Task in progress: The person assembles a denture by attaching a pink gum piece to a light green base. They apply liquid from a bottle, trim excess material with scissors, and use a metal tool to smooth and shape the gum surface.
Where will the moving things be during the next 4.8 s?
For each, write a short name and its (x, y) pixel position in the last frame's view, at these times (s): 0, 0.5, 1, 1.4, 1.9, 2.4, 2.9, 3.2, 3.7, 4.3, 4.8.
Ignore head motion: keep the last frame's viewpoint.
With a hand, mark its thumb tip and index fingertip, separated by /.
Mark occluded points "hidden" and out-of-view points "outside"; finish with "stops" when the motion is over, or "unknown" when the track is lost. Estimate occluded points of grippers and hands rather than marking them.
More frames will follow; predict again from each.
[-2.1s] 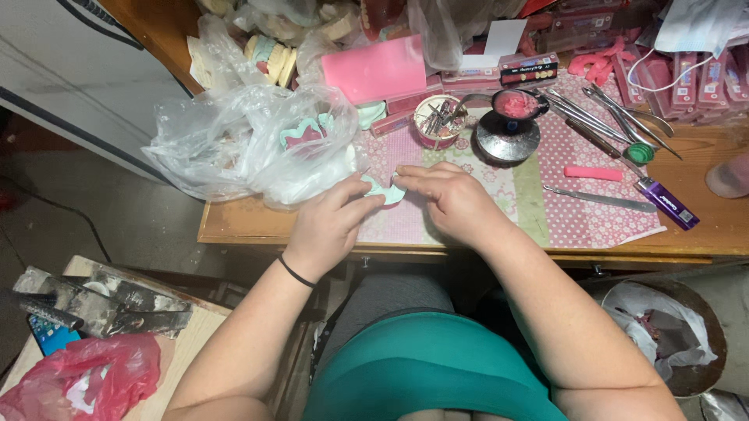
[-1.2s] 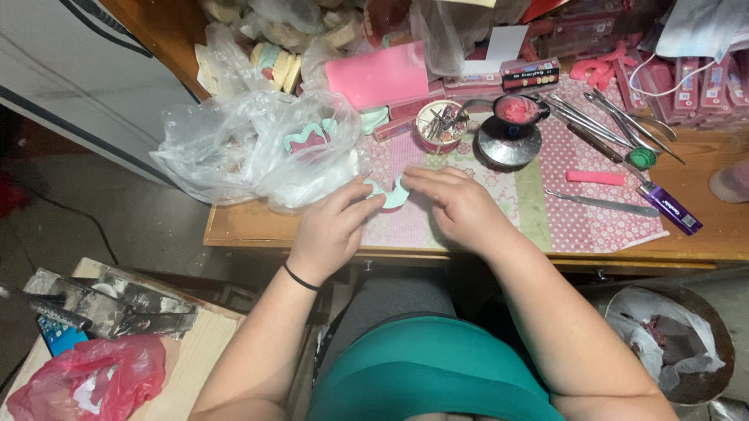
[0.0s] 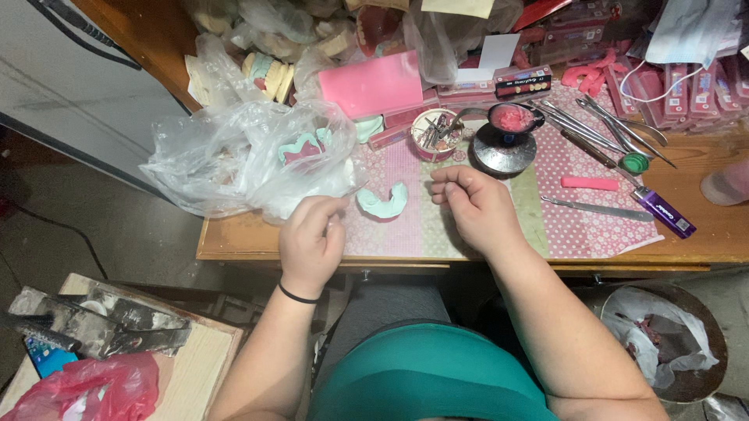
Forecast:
left hand: (329, 213)/(347, 202) (341, 216)/(358, 204) (347, 217)/(369, 202) stops
right hand: (449, 186)/(431, 177) (443, 189)/(426, 185) (430, 214)/(396, 197) (429, 214)/(395, 198) (432, 213)/(395, 200) (433, 214)/(394, 200) (433, 212)/(397, 200) (434, 212)/(394, 200) (435, 212)/(395, 200) (433, 209)/(397, 201) (437, 207)/(402, 180)

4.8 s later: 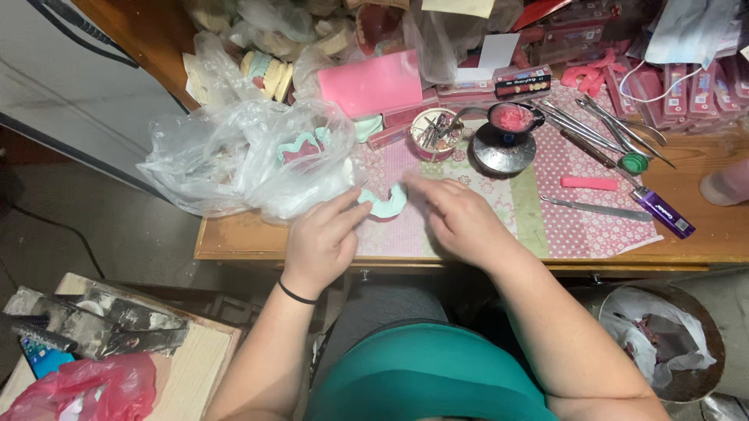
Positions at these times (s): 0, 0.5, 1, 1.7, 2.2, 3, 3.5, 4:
light green dental cast with pink wax rim: (385, 206) (392, 202) (398, 194) (419, 184) (434, 185) (422, 187) (421, 187) (415, 191)
left hand: (347, 223)/(370, 206) (388, 220)/(387, 193) (398, 212)/(403, 193) (401, 190)/(390, 152) (418, 196)/(410, 166) (425, 206)/(393, 173) (421, 206)/(393, 175) (428, 212)/(390, 163)
right hand: (437, 209)/(401, 181) (438, 199)/(419, 167) (432, 201)/(419, 168) (426, 209)/(440, 149) (443, 210)/(446, 157) (439, 202)/(442, 149) (438, 202)/(438, 154) (427, 213)/(429, 164)

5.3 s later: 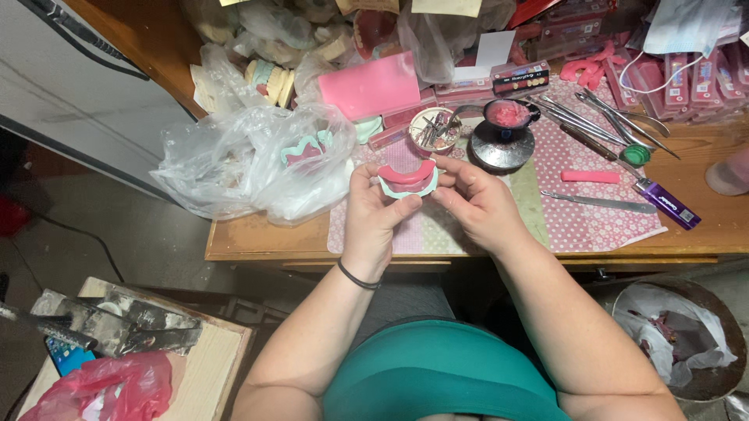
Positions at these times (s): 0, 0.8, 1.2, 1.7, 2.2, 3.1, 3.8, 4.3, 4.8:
light green dental cast with pink wax rim: (408, 181) (382, 194) (388, 202) (383, 202) (382, 204) (412, 173) (447, 180) (477, 194) (512, 219)
wooden desk drawer: (606, 263) (606, 263) (606, 263) (606, 263) (606, 263) (606, 263) (606, 263) (614, 261) outside
left hand: (419, 194)/(381, 170) (375, 211)/(392, 179) (370, 205)/(386, 187) (349, 206)/(373, 202) (351, 209)/(373, 204) (397, 171)/(389, 137) (468, 201)/(442, 129) (496, 219)/(477, 146) (525, 249)/(520, 180)
right hand: (430, 193)/(426, 157) (429, 197)/(425, 162) (414, 209)/(399, 189) (424, 213)/(393, 207) (424, 214)/(390, 206) (446, 186)/(437, 160) (507, 195)/(519, 156) (599, 280)/(597, 271) (644, 386)/(642, 388)

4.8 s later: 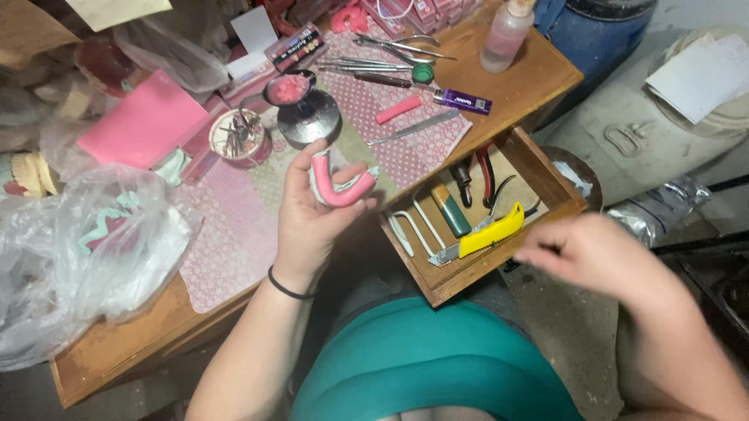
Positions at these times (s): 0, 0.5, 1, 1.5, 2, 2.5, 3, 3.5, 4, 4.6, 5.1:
light green dental cast with pink wax rim: (339, 187) (370, 200) (371, 187) (414, 163) (556, 156) (630, 157) (633, 151) (615, 147) (618, 127) (463, 134) (293, 206)
yellow utility knife: (483, 236) (471, 251) (574, 268) (535, 185) (628, 159) (656, 176) (653, 170) (644, 161) (735, 214) (527, 190) (479, 228)
wooden desk drawer: (482, 222) (482, 222) (482, 222) (482, 222) (482, 222) (482, 222) (482, 222) (482, 222) (482, 222) (482, 222) (453, 204)
left hand: (365, 207)/(325, 148) (389, 214)/(353, 154) (397, 209)/(358, 141) (438, 187)/(402, 115) (568, 183)/(564, 110) (629, 186)/(652, 122) (635, 179)/(659, 119) (623, 173)/(634, 118) (628, 152)/(631, 92) (491, 153)/(461, 84) (329, 223)/(273, 170)
right hand: (517, 259)/(520, 261) (493, 253)/(493, 233) (551, 288)/(539, 275) (503, 202)/(506, 168) (619, 162)/(615, 158) (630, 188)/(651, 173) (634, 182)/(648, 169) (638, 166)/(639, 168) (658, 186)/(672, 181) (521, 197)/(509, 172) (506, 237)/(467, 227)

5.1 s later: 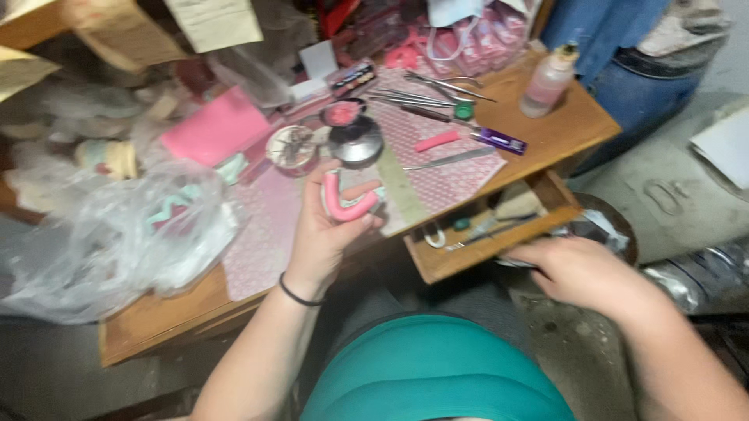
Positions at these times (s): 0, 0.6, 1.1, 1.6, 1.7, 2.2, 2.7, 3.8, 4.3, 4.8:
light green dental cast with pink wax rim: (348, 202) (291, 209) (253, 175) (256, 161) (254, 166) (321, 207) (314, 212) (314, 212) (323, 204) (321, 178)
yellow utility knife: (515, 261) (457, 223) hidden hidden hidden hidden hidden hidden hidden hidden
wooden desk drawer: (491, 230) (465, 236) (478, 204) stops
left hand: (374, 223)/(338, 169) (302, 228)/(270, 186) (279, 183)/(234, 170) (275, 170)/(231, 156) (269, 177)/(232, 153) (321, 214)/(324, 198) (293, 223)/(308, 211) (288, 223)/(306, 216) (326, 224)/(325, 193) (311, 186)/(290, 155)
right hand: (541, 274)/(503, 258) (476, 267)/(480, 197) (469, 216)/(502, 157) (473, 219)/(499, 155) (455, 236)/(487, 159) (369, 229)/(364, 183) (349, 211)/(318, 207) (348, 209)/(321, 209) (362, 192)/(329, 175) (347, 201)/(345, 156)

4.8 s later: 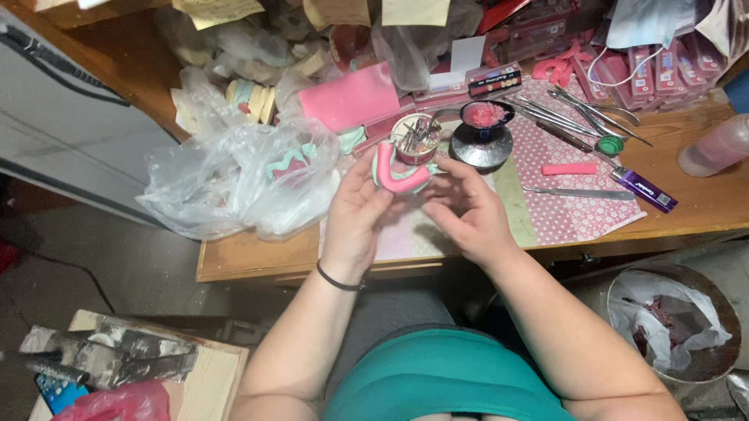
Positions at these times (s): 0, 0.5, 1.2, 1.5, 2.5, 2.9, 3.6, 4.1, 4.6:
light green dental cast with pink wax rim: (403, 177) (423, 181) (413, 187) (414, 187) (405, 199) (418, 217) (404, 183) (421, 203) (427, 185)
left hand: (393, 184)/(376, 146) (412, 192)/(407, 170) (431, 209)/(386, 178) (429, 209)/(383, 179) (399, 210)/(394, 157) (406, 223)/(417, 182) (401, 203)/(384, 151) (423, 224)/(420, 186) (420, 201)/(431, 173)
right hand: (423, 208)/(434, 161) (443, 188)/(445, 157) (448, 182)/(438, 151) (451, 183)/(438, 152) (435, 228)/(449, 186) (423, 208)/(421, 185) (424, 226)/(437, 175) (445, 202)/(442, 187) (540, 170)/(545, 166)

